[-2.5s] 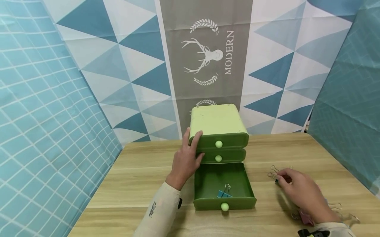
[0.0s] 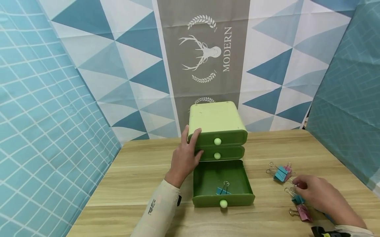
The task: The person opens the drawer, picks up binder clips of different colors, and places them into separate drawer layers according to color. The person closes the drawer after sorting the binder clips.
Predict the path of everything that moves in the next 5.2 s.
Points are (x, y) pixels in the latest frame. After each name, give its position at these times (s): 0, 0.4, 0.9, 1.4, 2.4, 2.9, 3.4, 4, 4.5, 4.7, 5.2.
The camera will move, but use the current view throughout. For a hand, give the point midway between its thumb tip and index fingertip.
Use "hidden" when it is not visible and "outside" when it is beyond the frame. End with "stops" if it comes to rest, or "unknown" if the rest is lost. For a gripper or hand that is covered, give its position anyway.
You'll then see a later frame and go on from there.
teal binder clip: (298, 199) (293, 200) (288, 197) (287, 196) (277, 189) (269, 186) (260, 183) (250, 179) (242, 179) (238, 179) (230, 179)
right hand: (291, 188) (287, 189) (286, 188) (288, 184) (285, 181) (278, 180) (268, 177) (259, 173) (252, 172) (248, 172) (239, 173)

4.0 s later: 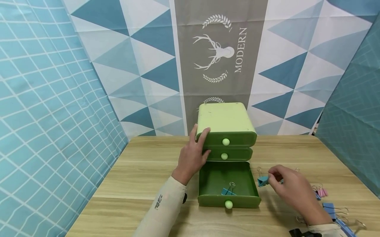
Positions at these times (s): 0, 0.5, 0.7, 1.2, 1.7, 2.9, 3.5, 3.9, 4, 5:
teal binder clip: (263, 180) (256, 179) (252, 178) (244, 179) (236, 179) (216, 184) (214, 183) (214, 183) stops
right hand: (267, 176) (260, 174) (256, 174) (247, 175) (238, 176) (216, 182) stops

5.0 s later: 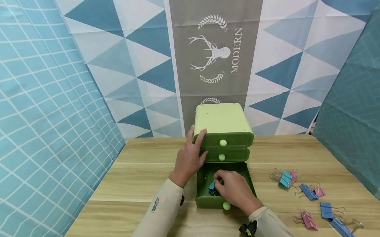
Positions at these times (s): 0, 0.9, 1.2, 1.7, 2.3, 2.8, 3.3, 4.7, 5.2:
right hand: (211, 182) (212, 181) (215, 180) (227, 181) (247, 184) (254, 185) (259, 187) (276, 174) (276, 173)

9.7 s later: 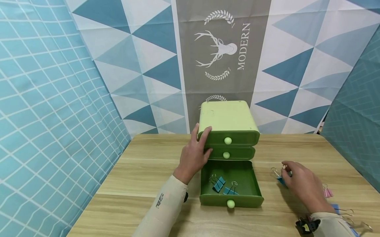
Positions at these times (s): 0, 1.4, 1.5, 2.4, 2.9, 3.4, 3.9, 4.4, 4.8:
teal binder clip: (282, 181) (271, 177) (270, 176) (257, 175) (251, 175) (243, 176) (238, 176) (235, 179) (235, 179)
right hand: (281, 169) (274, 166) (273, 166) (260, 164) (253, 165) (244, 166) (239, 168) (235, 170) (235, 171)

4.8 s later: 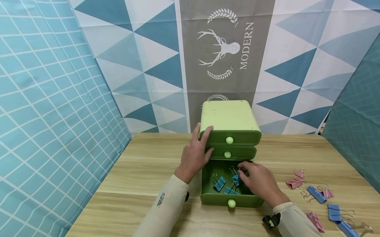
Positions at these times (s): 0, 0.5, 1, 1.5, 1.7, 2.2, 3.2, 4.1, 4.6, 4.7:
right hand: (236, 171) (237, 170) (238, 175) (237, 188) (238, 193) (234, 206) (228, 213) (225, 211) (224, 203) (224, 201)

